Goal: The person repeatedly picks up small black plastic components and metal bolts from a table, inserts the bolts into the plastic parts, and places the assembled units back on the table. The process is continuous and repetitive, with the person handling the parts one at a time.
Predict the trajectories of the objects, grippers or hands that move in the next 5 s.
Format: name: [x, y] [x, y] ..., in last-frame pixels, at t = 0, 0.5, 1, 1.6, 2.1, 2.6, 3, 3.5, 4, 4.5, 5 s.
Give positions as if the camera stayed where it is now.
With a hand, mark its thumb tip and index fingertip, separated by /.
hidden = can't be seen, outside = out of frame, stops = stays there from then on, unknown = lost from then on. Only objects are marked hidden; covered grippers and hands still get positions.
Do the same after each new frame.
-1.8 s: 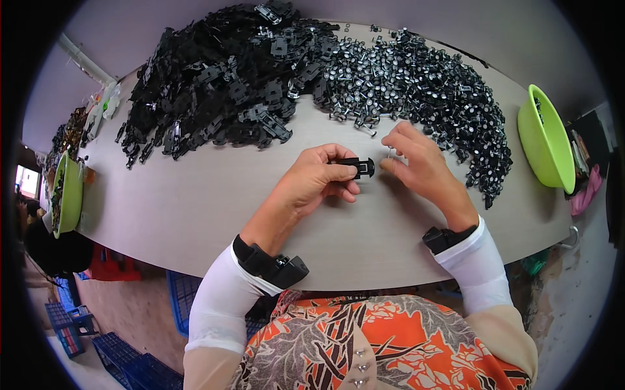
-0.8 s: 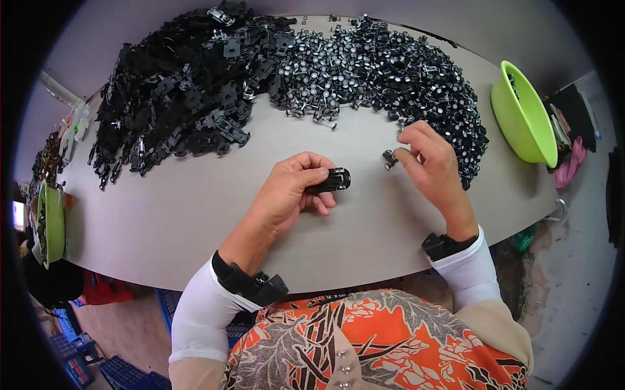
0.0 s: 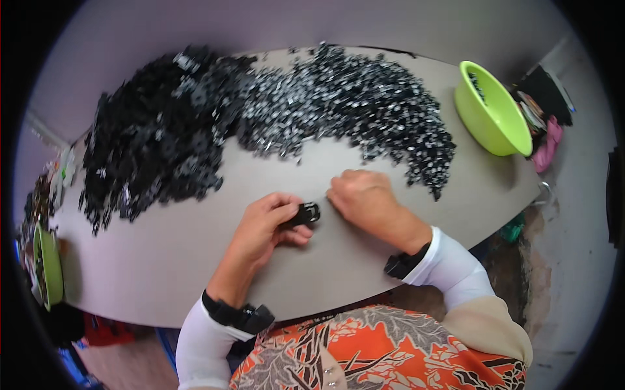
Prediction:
black plastic toy car chassis: [301, 215] [297, 213] [297, 221] [227, 302] hidden hidden hidden hidden hidden hidden hidden
black plastic toy car chassis: [200, 177] [200, 177] [200, 177] [200, 177] [200, 177] [239, 190] [256, 184] [294, 206] [306, 217] [298, 211] [300, 212]
metal axle with wheels: hidden hidden hidden hidden [319, 183] [332, 186] [333, 189] [309, 203] [320, 215] [313, 206] [314, 207]
small gearbox with wheels: [327, 201] [307, 212] [305, 215] [242, 302] hidden hidden hidden hidden hidden hidden hidden
left hand: [294, 203]/[302, 202] [288, 196]/[307, 203] [298, 207]/[302, 217] [227, 305]/[214, 301] [191, 261]/[182, 262] [239, 196]/[242, 180] [262, 193]/[252, 187] [300, 203]/[299, 201] [307, 211]/[305, 214] [301, 202]/[304, 201] [297, 193]/[307, 200]
right hand: [334, 194]/[342, 193] [321, 215]/[313, 213] [317, 219]/[308, 218] [312, 174]/[306, 164] [331, 178]/[324, 175] [337, 197]/[333, 179] [337, 195]/[328, 183] [314, 213]/[301, 197] [321, 225]/[317, 201] [358, 190]/[361, 191] [361, 186]/[356, 180]

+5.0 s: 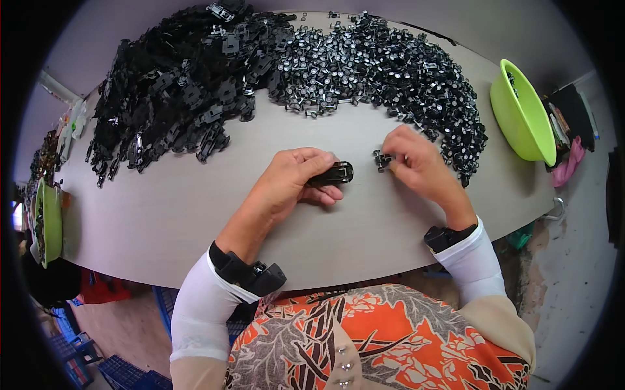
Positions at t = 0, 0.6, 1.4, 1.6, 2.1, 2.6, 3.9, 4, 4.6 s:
black plastic toy car chassis: [331, 175] [328, 171] [282, 229] [203, 304] hidden hidden hidden hidden hidden
black plastic toy car chassis: [212, 142] [212, 142] [212, 142] [212, 142] [212, 142] [248, 138] [298, 154] [298, 155] [317, 173]
metal axle with wheels: hidden hidden hidden hidden hidden hidden [319, 152] [320, 152] [333, 172]
small gearbox with wheels: [382, 161] [340, 170] [296, 233] [215, 303] hidden hidden hidden hidden hidden
left hand: [330, 154]/[337, 164] [325, 153]/[335, 168] [280, 223]/[260, 221] [198, 307]/[183, 303] [191, 212]/[189, 210] [248, 149]/[242, 135] [307, 154]/[309, 150] [307, 155]/[310, 150] [325, 170]/[321, 165]
right hand: [395, 159]/[391, 152] [353, 178]/[346, 171] [346, 192]/[338, 181] [414, 125]/[409, 113] [407, 132]/[406, 126] [381, 125]/[370, 113] [341, 168]/[328, 155] [341, 168]/[328, 156] [336, 180]/[328, 162]

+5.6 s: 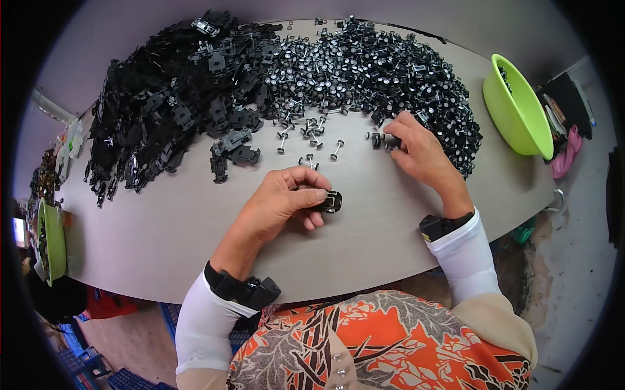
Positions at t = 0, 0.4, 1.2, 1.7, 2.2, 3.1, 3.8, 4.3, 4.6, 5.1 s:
black plastic toy car chassis: [321, 201] [326, 198] [325, 193] [326, 201] [327, 203] [245, 284] hidden hidden hidden hidden
black plastic toy car chassis: [234, 140] [234, 140] [234, 140] [234, 140] [234, 140] [234, 140] [262, 151] [284, 161] [318, 184] [327, 199]
metal axle with wheels: [337, 150] [337, 150] [337, 150] [337, 150] [337, 150] [337, 150] [344, 160] [342, 159] [330, 183] [336, 198]
small gearbox with wheels: [391, 142] [398, 174] [334, 193] [335, 200] [336, 202] [261, 285] hidden hidden hidden hidden
left hand: [325, 192]/[327, 189] [327, 187]/[330, 186] [322, 177]/[330, 188] [326, 183]/[329, 196] [326, 188]/[332, 203] [244, 286]/[222, 281] [237, 141]/[237, 127] [276, 166]/[276, 149] [313, 172]/[316, 172] [323, 176]/[325, 187]
right hand: [401, 147]/[391, 137] [409, 181]/[410, 179] [349, 201]/[342, 199] [347, 203]/[343, 199] [353, 205]/[347, 205] [350, 175]/[342, 159] [343, 164]/[344, 158] [341, 169]/[338, 153] [334, 195]/[327, 176] [333, 208]/[327, 188]

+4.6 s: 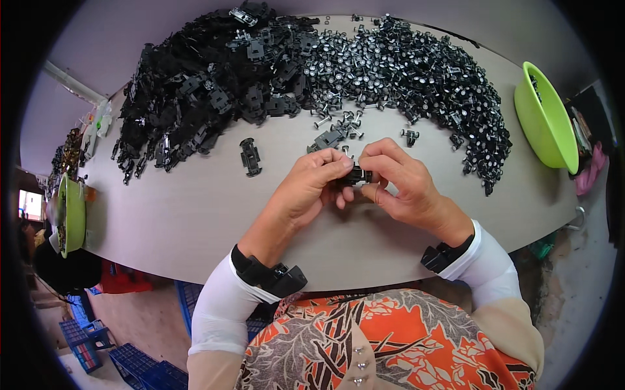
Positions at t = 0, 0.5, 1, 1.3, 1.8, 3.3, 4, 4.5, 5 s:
black plastic toy car chassis: [352, 175] [359, 191] [355, 183] [357, 187] [358, 186] [325, 220] hidden hidden hidden
black plastic toy car chassis: [251, 157] [251, 157] [251, 157] [251, 157] [251, 157] [251, 157] [251, 157] [305, 147] [349, 168]
metal axle with wheels: [364, 175] [369, 190] [372, 183] [372, 188] [374, 188] hidden hidden hidden hidden
metal axle with wheels: hidden hidden hidden hidden hidden [342, 158] [350, 154] [385, 155] [377, 160]
small gearbox with wheels: hidden hidden [406, 131] [395, 147] [386, 152] [341, 226] hidden hidden hidden
left hand: [348, 163]/[350, 164] [357, 169]/[358, 180] [349, 157]/[363, 172] [347, 159]/[365, 176] [342, 155]/[365, 174] [334, 218]/[313, 214] [241, 182]/[227, 183] [317, 155]/[304, 143] [360, 179]/[354, 166]
right hand: [366, 188]/[361, 168] [364, 200]/[360, 180] [416, 136]/[412, 132] [412, 150]/[402, 147] [395, 158]/[392, 153] [356, 227]/[343, 208] [363, 161]/[356, 146] [391, 163]/[383, 145] [387, 170]/[379, 148]

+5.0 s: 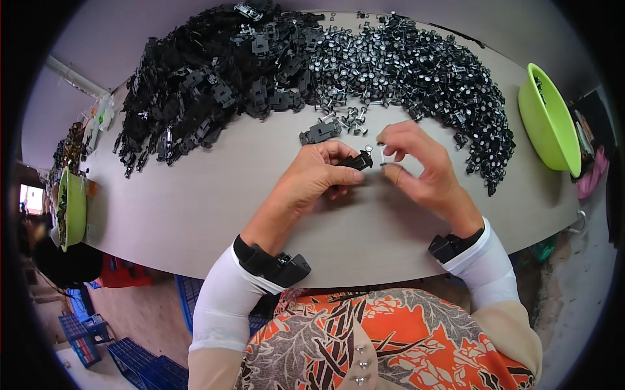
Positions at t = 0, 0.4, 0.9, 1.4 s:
black plastic toy car chassis: [353, 164] [358, 178] [364, 192] [365, 191]
metal axle with wheels: [382, 156] [373, 176] [377, 193] [378, 190]
left hand: [364, 175]/[357, 162] [360, 162]/[361, 171] [367, 178]/[365, 187] [366, 175]/[369, 178]
right hand: [391, 166]/[384, 144] [386, 182]/[380, 175] [410, 176]/[412, 156] [447, 152]/[439, 145]

